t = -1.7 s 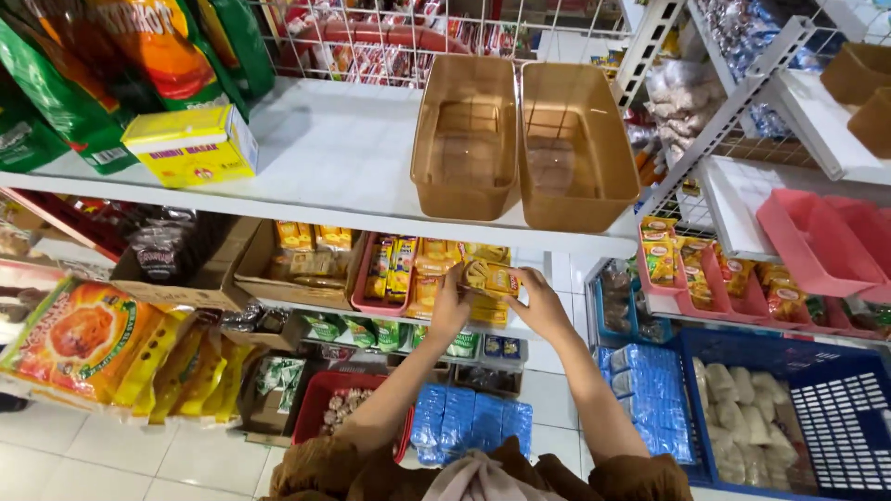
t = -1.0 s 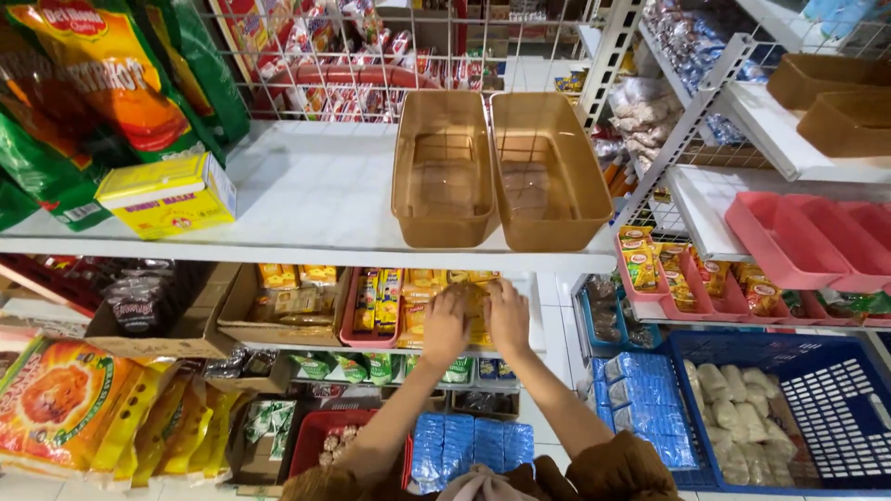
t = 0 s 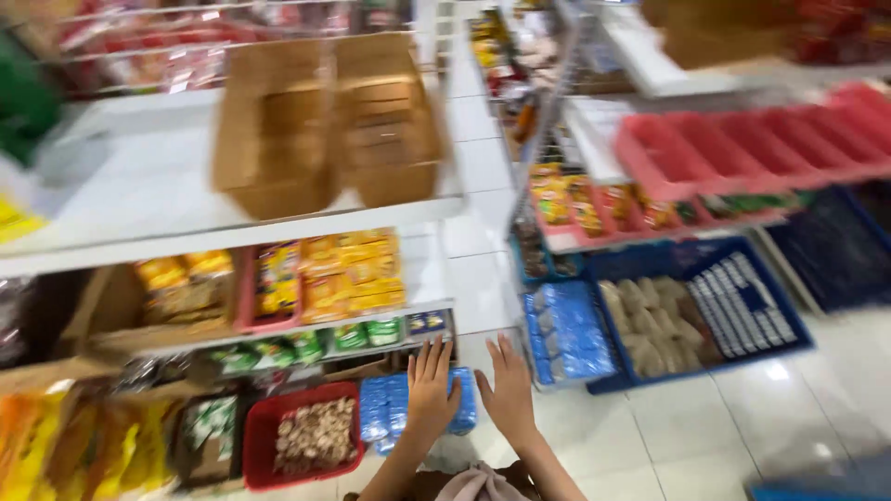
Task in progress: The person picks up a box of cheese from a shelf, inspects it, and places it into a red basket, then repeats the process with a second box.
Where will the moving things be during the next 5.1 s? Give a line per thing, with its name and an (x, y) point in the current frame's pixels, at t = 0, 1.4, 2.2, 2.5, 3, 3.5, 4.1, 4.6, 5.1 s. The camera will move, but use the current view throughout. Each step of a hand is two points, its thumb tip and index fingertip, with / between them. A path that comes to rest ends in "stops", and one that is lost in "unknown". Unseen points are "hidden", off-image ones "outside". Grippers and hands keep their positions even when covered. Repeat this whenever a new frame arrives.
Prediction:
yellow cheese box: hidden outside outside outside outside outside (868, 444) outside (496, 491)
left hand: (457, 379)/(447, 341) outside outside outside outside outside (766, 438)/(756, 402) outside/(603, 478) outside/(464, 458)
right hand: (477, 373)/(491, 341) outside outside outside outside outside outside outside/(626, 480) (539, 482)/(498, 461)

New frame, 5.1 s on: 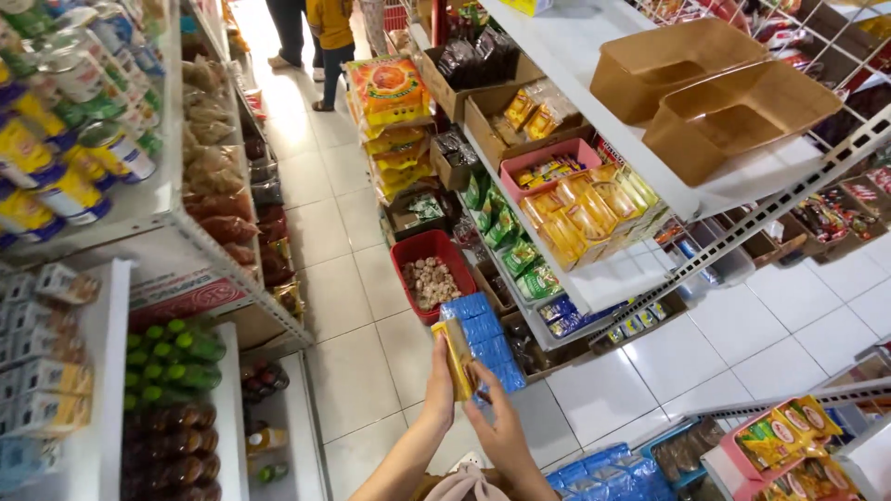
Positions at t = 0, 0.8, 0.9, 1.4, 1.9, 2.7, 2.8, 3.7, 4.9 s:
yellow cheese box: (455, 359) (539, 262) (542, 245) (576, 202) (595, 207) (595, 207) (595, 207) hidden hidden
left hand: (437, 339)/(467, 348) (522, 264)/(528, 252) (525, 248)/(531, 237) (556, 215)/(574, 194) (559, 234)/(581, 204) (454, 439)/(500, 441) (449, 469)/(495, 473) outside unknown
right hand: (468, 402)/(476, 364) (538, 290)/(558, 272) (539, 270)/(559, 253) (581, 227)/(593, 217) (558, 249)/(597, 232) (467, 470)/(496, 489) (449, 494)/outside outside unknown

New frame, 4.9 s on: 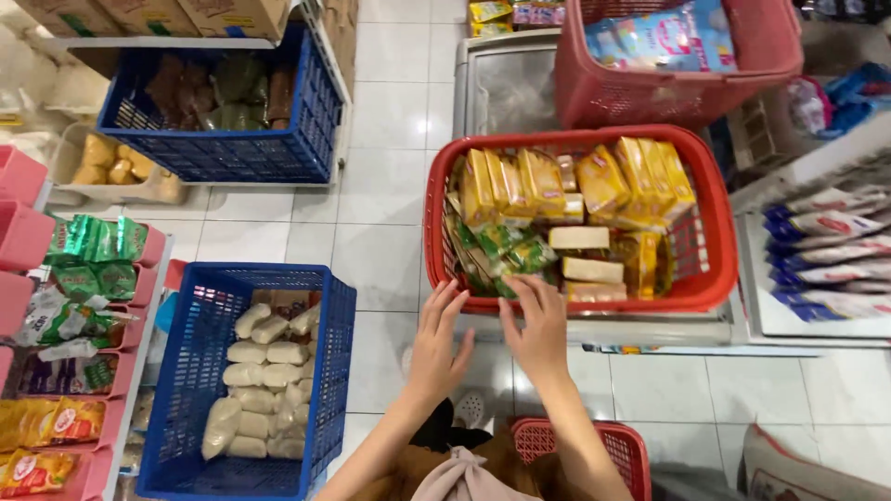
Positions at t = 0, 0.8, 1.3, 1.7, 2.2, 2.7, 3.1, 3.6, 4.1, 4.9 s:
yellow cheese box: (477, 186) (458, 158) (454, 213) (379, 374) outside outside outside outside outside outside
left hand: (471, 332)/(464, 293) (445, 209)/(463, 199) (435, 249)/(418, 225) (369, 389)/(380, 351) outside outside outside outside outside outside
right hand: (502, 303)/(508, 279) (463, 199)/(475, 184) (478, 216)/(483, 195) (419, 362)/(396, 349) outside outside outside outside outside outside

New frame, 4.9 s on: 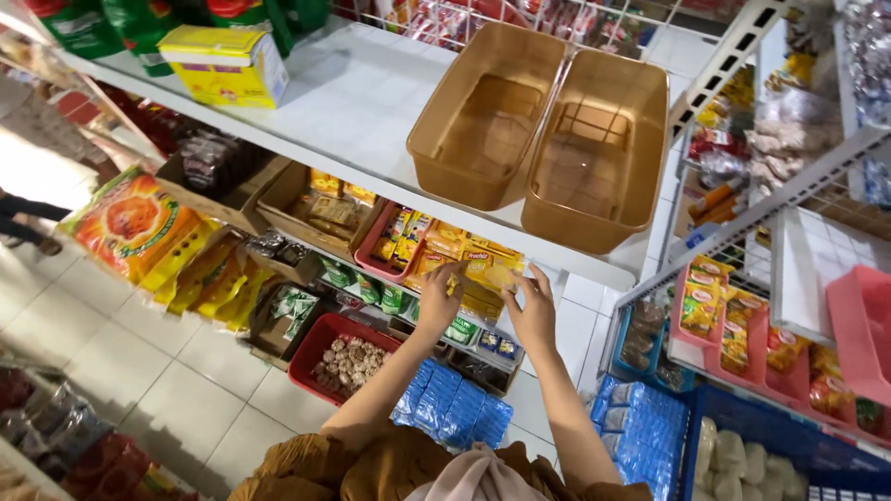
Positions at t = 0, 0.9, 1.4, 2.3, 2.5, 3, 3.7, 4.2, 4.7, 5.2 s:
left hand: (459, 285)/(464, 264) (543, 420)/(559, 386) outside outside outside outside outside outside outside outside
right hand: (502, 293)/(511, 274) (608, 453)/(643, 434) outside outside outside outside outside outside outside outside

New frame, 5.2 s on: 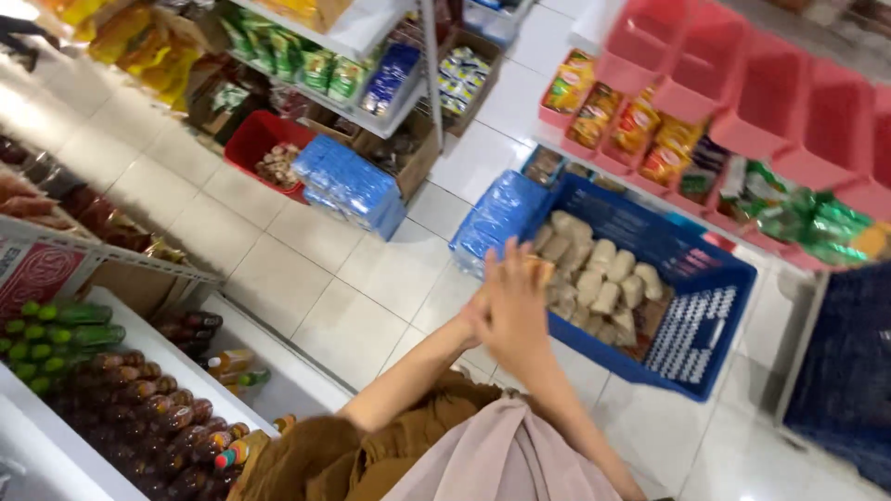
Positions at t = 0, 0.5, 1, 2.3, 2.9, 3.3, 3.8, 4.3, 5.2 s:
yellow cheese box: (530, 276) (334, 230) (311, 121) outside outside outside outside outside hidden
left hand: (505, 295)/(514, 259) (318, 231)/(352, 217) (312, 149)/(333, 137) outside outside outside (292, 85)/(299, 53) (328, 210)/(353, 172) (463, 399)/(510, 410)
right hand: (466, 308)/(493, 250) (374, 282)/(355, 269) (330, 150)/(325, 114) outside outside outside (315, 97)/(336, 80) (330, 212)/(359, 200) (463, 432)/(495, 463)

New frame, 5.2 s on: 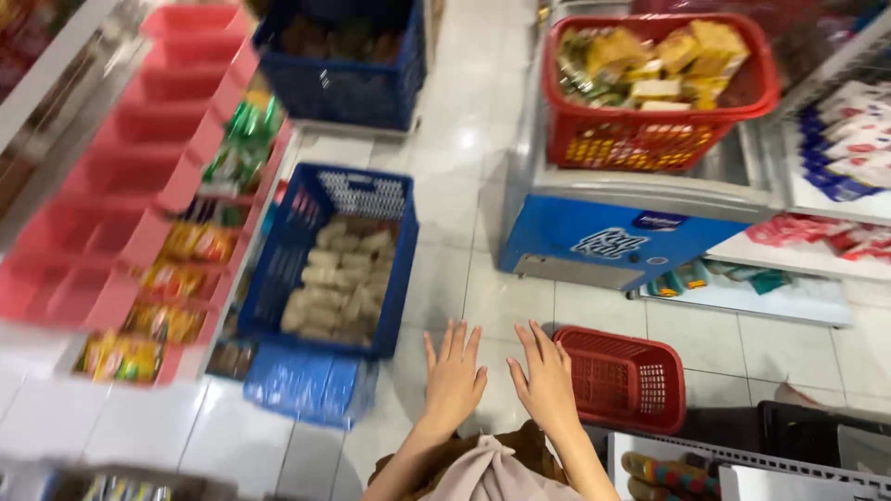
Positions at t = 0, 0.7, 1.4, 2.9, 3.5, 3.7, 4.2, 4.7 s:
yellow cheese box: (624, 50) (624, 50) (624, 50) (449, 191) (379, 357) (395, 429) outside outside
left hand: (484, 371)/(476, 328) (484, 276)/(482, 242) (604, 116)/(613, 87) (418, 212)/(441, 193) (356, 387)/(355, 354) (381, 449)/(366, 422) outside outside
right hand: (509, 361)/(519, 327) (528, 277)/(537, 251) (629, 86)/(654, 64) (471, 199)/(451, 177) (424, 311)/(407, 310) (430, 412)/(388, 403) outside outside

